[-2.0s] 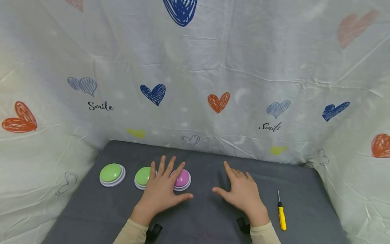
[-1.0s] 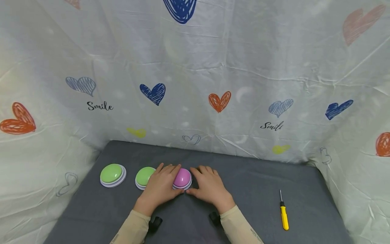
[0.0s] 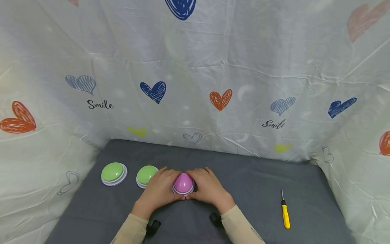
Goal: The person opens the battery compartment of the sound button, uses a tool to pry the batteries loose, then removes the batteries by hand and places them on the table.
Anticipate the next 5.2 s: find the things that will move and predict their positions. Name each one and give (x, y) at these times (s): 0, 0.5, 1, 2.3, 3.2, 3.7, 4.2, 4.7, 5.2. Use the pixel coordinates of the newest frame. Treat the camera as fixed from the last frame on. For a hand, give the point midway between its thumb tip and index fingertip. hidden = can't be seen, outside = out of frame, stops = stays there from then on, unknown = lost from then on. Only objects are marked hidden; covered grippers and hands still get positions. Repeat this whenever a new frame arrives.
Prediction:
pink sound button with white base: (183, 184) (186, 196) (191, 212) (194, 215) (194, 207) stops
small white battery cover: hidden hidden hidden hidden hidden (199, 200) (201, 201) (202, 204) (204, 208)
left hand: (172, 184) (174, 196) (178, 211) (180, 210) (177, 199) (180, 201) (178, 204) (177, 204) (182, 204)
right hand: (175, 183) (178, 195) (182, 210) (186, 212) (185, 200) (186, 204) (187, 206) (193, 206) (190, 203)

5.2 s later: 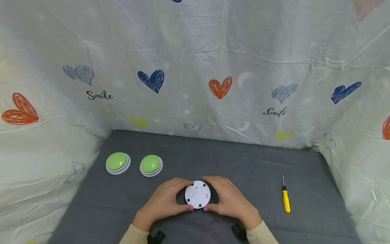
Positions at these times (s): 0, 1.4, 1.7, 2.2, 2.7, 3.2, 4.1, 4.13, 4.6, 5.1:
small white battery cover: (205, 196) (201, 201) (200, 201) (198, 201) stops
right hand: (191, 191) (190, 193) (189, 194) (189, 193) (186, 197) stops

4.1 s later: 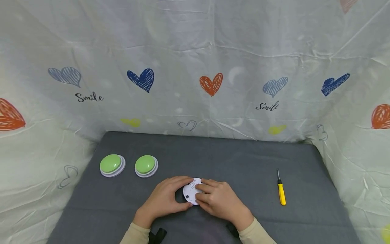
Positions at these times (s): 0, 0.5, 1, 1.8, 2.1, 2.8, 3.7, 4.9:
small white battery cover: (193, 199) (192, 198) (191, 197) (192, 196) (192, 196) (191, 195) hidden (214, 183)
right hand: (184, 196) (184, 196) (185, 196) (185, 195) (184, 195) (180, 198) (182, 197) (202, 181)

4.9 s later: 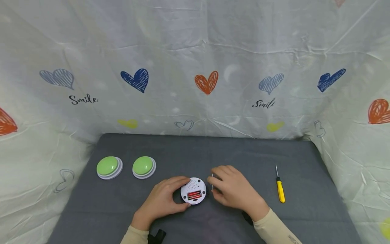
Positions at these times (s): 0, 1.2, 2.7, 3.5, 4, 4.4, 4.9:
small white battery cover: (212, 182) (288, 157) stops
yellow-handled screwdriver: (280, 186) (280, 186) (280, 186) (280, 186) (279, 186) (280, 186) (264, 182)
right hand: (200, 181) (273, 158) (273, 154) (264, 169) (261, 178) (263, 179) (247, 178)

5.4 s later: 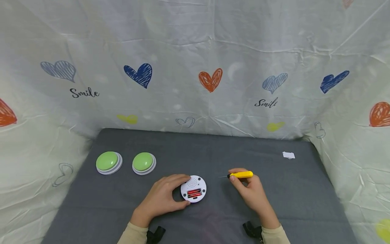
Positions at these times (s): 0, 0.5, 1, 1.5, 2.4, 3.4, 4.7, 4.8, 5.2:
yellow-handled screwdriver: (238, 176) (222, 180) (218, 184) (218, 186) (218, 185) (220, 183) (221, 181) (221, 182) (216, 186)
right hand: (217, 174) (204, 179) (200, 183) (202, 185) (201, 185) (204, 183) (204, 181) (204, 182) (200, 185)

